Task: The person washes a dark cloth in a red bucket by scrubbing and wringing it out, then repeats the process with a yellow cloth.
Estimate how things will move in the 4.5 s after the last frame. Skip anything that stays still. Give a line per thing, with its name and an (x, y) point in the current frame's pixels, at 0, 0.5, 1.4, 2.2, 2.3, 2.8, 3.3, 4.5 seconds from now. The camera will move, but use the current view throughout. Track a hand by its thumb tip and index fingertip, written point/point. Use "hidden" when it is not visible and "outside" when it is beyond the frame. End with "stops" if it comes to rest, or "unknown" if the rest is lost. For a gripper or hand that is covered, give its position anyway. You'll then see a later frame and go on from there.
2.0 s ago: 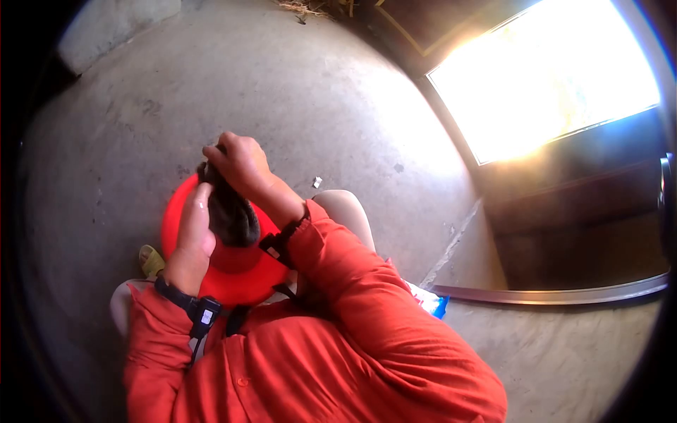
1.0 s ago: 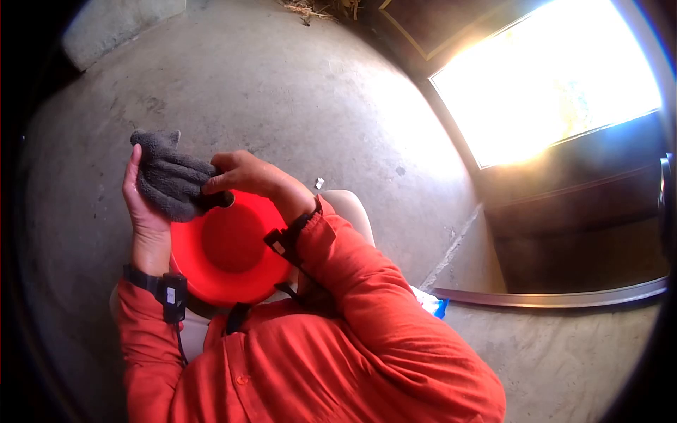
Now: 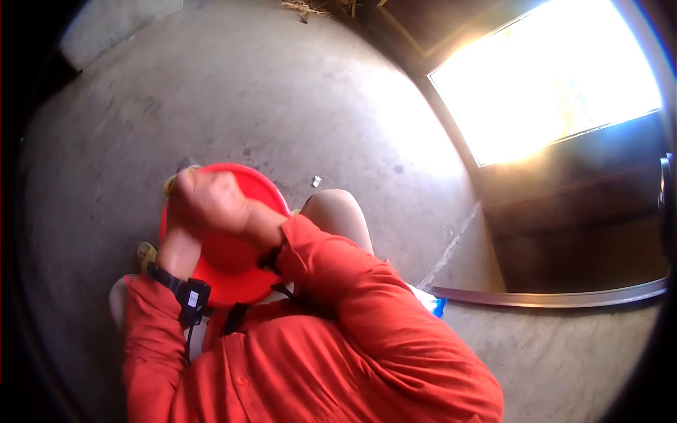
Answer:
dark gray and yellow two-sided cloth: (180, 178) (201, 164) (174, 187) (217, 208) (212, 226) (208, 225) (223, 184) (226, 222)
left hand: (190, 172)/(202, 168) (202, 172)/(196, 156) (129, 154)/(155, 144) (193, 174)/(207, 166) (190, 177)/(203, 170) (201, 182)/(203, 178) (204, 172)/(196, 141) (203, 170)/(215, 165)
right hand: (192, 187)/(197, 187) (204, 144)/(210, 142) (195, 194)/(196, 193) (197, 170)/(206, 166) (186, 185)/(195, 177) (186, 177)/(196, 177) (206, 136)/(212, 150) (197, 177)/(201, 173)

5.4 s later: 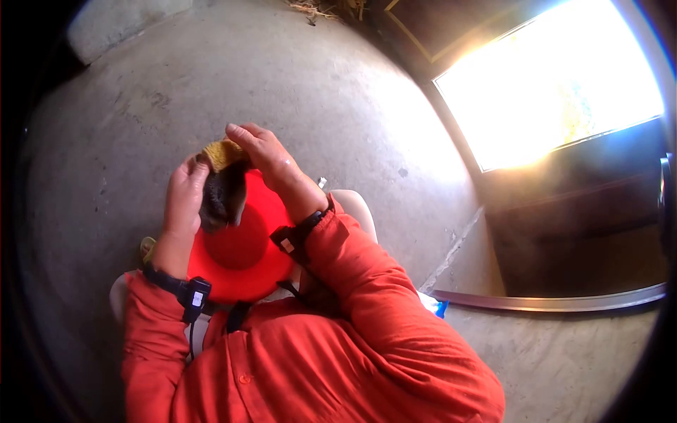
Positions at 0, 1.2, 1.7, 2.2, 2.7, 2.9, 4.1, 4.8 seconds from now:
dark gray and yellow two-sided cloth: (223, 188) (229, 200) (198, 175) (201, 171) (205, 169) (230, 213) (230, 221) (211, 172)
left hand: (205, 154)/(213, 152) (220, 158)/(234, 163) (178, 137)/(196, 141) (175, 150)/(197, 146) (198, 173)/(212, 168) (206, 175)/(219, 170) (206, 176)/(219, 174) (218, 170)/(229, 170)
right hand: (231, 127)/(226, 139) (230, 139)/(241, 137) (213, 151)/(207, 170) (203, 167)/(205, 145) (189, 195)/(201, 187) (201, 160)/(213, 161) (202, 173)/(208, 176) (198, 190)/(201, 187)

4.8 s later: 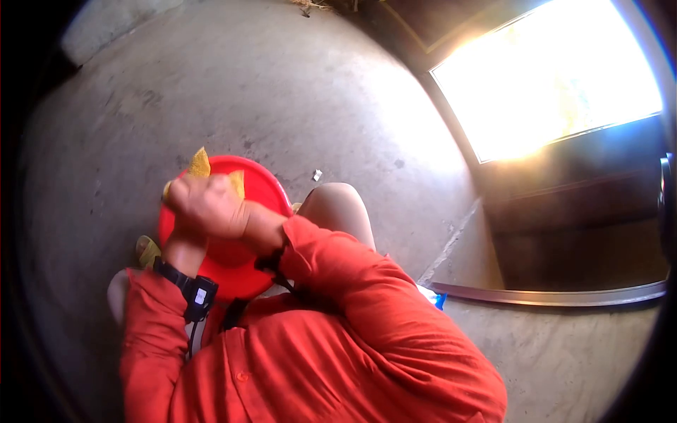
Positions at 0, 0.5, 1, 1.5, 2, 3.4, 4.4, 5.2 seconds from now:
dark gray and yellow two-sided cloth: (203, 171) (214, 182) (205, 181) (225, 206) (216, 216) (211, 173) (204, 172) (213, 182)
left hand: (210, 169)/(221, 168) (200, 155)/(222, 154) (173, 151)/(188, 148) (202, 165)/(216, 160) (197, 172)/(209, 170) (180, 148)/(204, 149) (196, 173)/(205, 169) (195, 159)/(211, 155)
right hand: (190, 191)/(192, 187) (207, 137)/(223, 139) (216, 165)/(219, 151) (201, 155)/(213, 152) (184, 176)/(198, 168) (222, 132)/(233, 126) (183, 191)/(194, 188) (215, 138)/(225, 134)

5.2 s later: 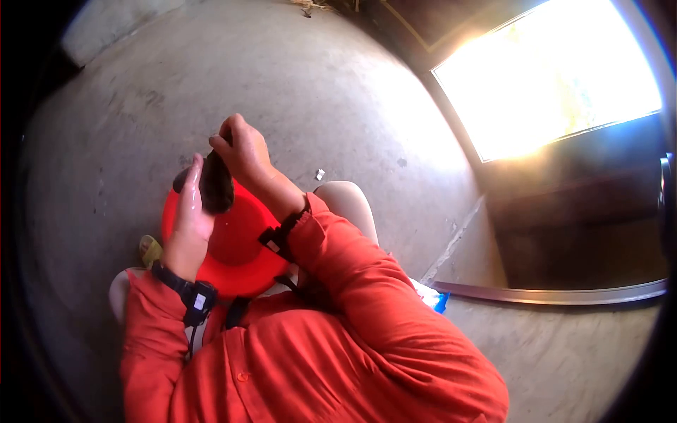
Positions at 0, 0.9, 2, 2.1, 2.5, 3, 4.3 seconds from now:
dark gray and yellow two-sided cloth: (216, 182) (218, 221) (204, 181) (202, 177) (211, 193) (192, 204) (195, 155)
left hand: (196, 158)/(214, 155) (210, 173)/(213, 169) (172, 155)/(199, 151) (168, 158)/(195, 153) (185, 193)/(193, 167) (192, 181)/(203, 178) (158, 156)/(179, 148)
right hand: (217, 137)/(227, 133) (191, 175)/(201, 167) (207, 170)/(217, 149) (215, 164)/(225, 148) (186, 239)/(189, 226) (186, 194)/(197, 190) (219, 157)/(221, 130)

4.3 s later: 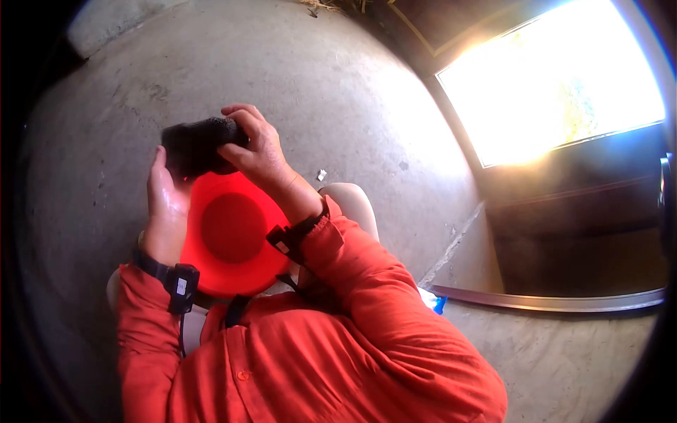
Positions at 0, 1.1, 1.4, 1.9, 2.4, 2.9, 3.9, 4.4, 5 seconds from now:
dark gray and yellow two-sided cloth: (198, 147) (186, 190) (204, 188) (210, 184) (208, 186) (246, 142) (247, 142) (213, 162) (217, 205)
left hand: (161, 147)/(183, 140) (180, 156)/(196, 158) (184, 157)/(204, 156) (185, 152)/(202, 151) (185, 135)/(192, 145) (218, 154)/(219, 153) (220, 149)/(226, 152) (183, 145)/(211, 153) (196, 159)/(209, 155)
right hand: (222, 149)/(226, 123) (184, 188)/(194, 173) (190, 163)/(206, 155) (199, 150)/(213, 144) (209, 171)/(213, 160) (263, 100)/(266, 96) (249, 112)/(238, 101) (192, 192)/(201, 187) (197, 162)/(207, 163)

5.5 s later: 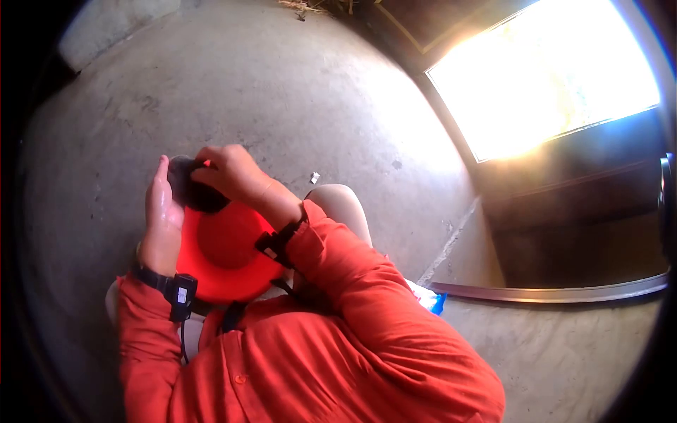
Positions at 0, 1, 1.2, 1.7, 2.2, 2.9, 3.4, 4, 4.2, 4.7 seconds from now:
dark gray and yellow two-sided cloth: (197, 186) (202, 197) (194, 169) (198, 172) (224, 156) (197, 165) (226, 228) (190, 198) (201, 188) (216, 170)
left hand: (163, 155)/(179, 157) (185, 164)/(200, 157) (189, 163)/(205, 156) (160, 155)/(169, 148) (198, 168)/(200, 155) (152, 144)/(167, 142) (201, 172)/(209, 172) (166, 149)/(185, 154) (181, 153)/(196, 156) (182, 144)/(190, 147)
right hand: (199, 174)/(203, 160) (176, 158)/(188, 155) (170, 189)/(178, 185) (208, 139)/(206, 143) (227, 115)/(221, 114) (216, 133)/(216, 133) (178, 163)/(191, 159) (190, 154)/(194, 151) (193, 167)/(200, 161) (239, 106)/(236, 115)

